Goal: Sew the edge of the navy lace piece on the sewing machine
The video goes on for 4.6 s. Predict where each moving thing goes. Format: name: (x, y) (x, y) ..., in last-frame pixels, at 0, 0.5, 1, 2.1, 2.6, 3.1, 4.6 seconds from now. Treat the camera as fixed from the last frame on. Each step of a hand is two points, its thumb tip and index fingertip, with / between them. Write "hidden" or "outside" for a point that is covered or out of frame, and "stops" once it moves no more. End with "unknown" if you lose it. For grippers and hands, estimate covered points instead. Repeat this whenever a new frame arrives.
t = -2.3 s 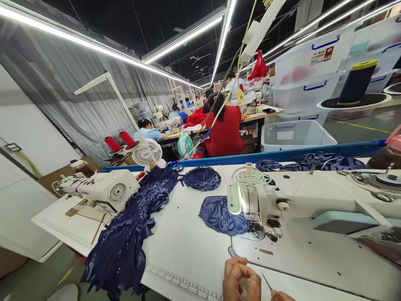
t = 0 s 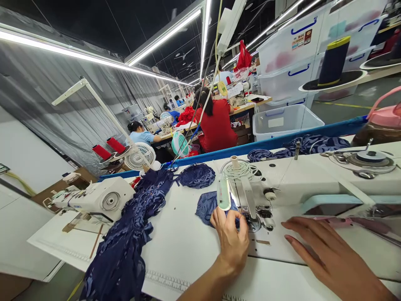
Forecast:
left hand: (234, 218)/(241, 222) (233, 217)/(240, 221) (234, 218)/(241, 221) (234, 216)/(241, 218) (234, 217)/(241, 219) (234, 217)/(242, 218) outside/(247, 298)

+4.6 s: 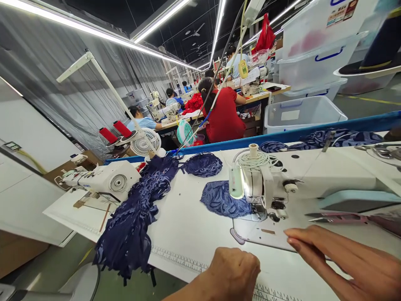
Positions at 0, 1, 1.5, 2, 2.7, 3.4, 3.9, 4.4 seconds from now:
left hand: (247, 281)/(249, 279) (251, 271)/(254, 277) (261, 294)/outside (235, 215)/(239, 220) (245, 206)/(249, 215) (242, 205)/(248, 213) (253, 216)/(256, 223) (254, 218)/(257, 224)

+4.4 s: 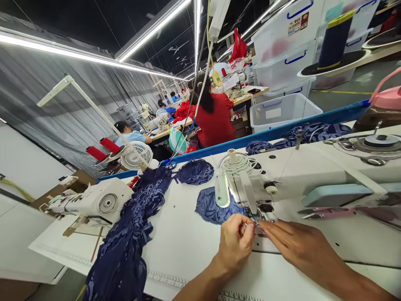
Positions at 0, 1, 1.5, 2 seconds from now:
left hand: (248, 224)/(251, 231) (235, 213)/(243, 221) stops
right hand: (278, 230)/(262, 227) (273, 225)/(270, 231) stops

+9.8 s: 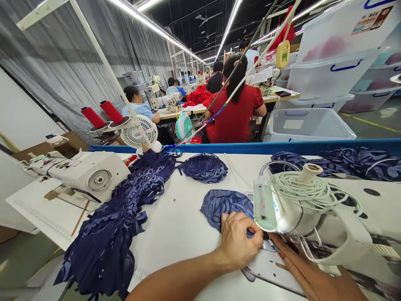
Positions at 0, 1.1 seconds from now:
right hand: (297, 256)/(271, 244) (302, 264)/(274, 245)

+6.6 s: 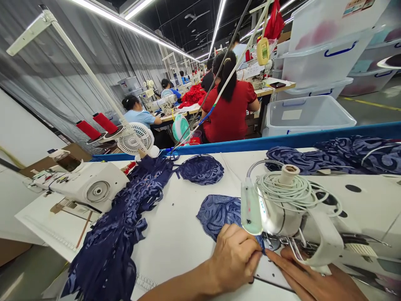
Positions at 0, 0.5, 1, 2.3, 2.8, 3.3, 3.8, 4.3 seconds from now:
left hand: (260, 252)/(259, 253) (254, 246)/(256, 251) (256, 245)/(259, 248) (257, 248)/(258, 251) (253, 250)/(259, 252) (246, 256)/(254, 255) (248, 253)/(261, 253) (245, 252)/(257, 251)
right hand: (308, 279)/(275, 265) (298, 273)/(269, 258) (300, 275)/(271, 262) (304, 267)/(279, 264) (305, 269)/(273, 257) (297, 274)/(268, 256) (302, 278)/(276, 270) (294, 282)/(269, 266)

